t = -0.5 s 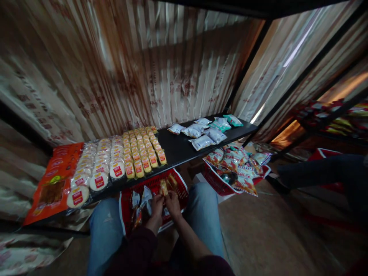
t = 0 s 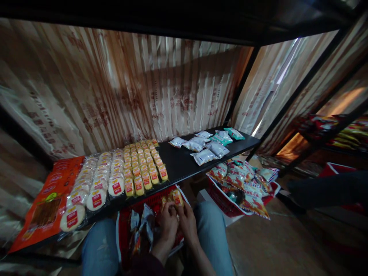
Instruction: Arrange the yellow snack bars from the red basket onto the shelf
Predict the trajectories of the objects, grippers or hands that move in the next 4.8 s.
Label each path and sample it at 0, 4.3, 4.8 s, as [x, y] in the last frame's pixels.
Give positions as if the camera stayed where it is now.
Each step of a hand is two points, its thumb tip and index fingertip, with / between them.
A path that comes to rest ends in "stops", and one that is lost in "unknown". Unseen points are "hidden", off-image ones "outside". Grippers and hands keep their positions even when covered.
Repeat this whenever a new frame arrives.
right hand: [179, 202]/[177, 199] [160, 144]/[160, 144] unknown

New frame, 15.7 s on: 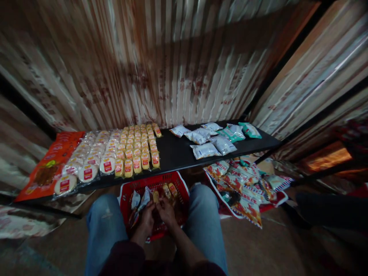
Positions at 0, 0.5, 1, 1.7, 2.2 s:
yellow snack bar: [156, 198] [163, 195] [164, 190] [174, 180] [176, 158]
left hand: [157, 204]/[156, 200] [160, 205]/[159, 197] [163, 202]/[161, 192] [170, 189]/[172, 183] [171, 167]/[173, 161]
right hand: [157, 203]/[157, 201] [164, 200]/[161, 197] [167, 194]/[164, 190] [175, 185]/[176, 181] [177, 163]/[178, 160]

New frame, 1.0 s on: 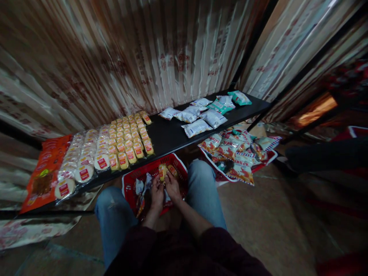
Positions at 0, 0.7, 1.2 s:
yellow snack bar: [163, 172] [170, 161] [167, 140]
left hand: [163, 183]/[160, 175] [167, 171]/[168, 165] [164, 150]/[166, 144]
right hand: [166, 176]/[164, 173] [171, 166]/[172, 163] [169, 145]/[170, 142]

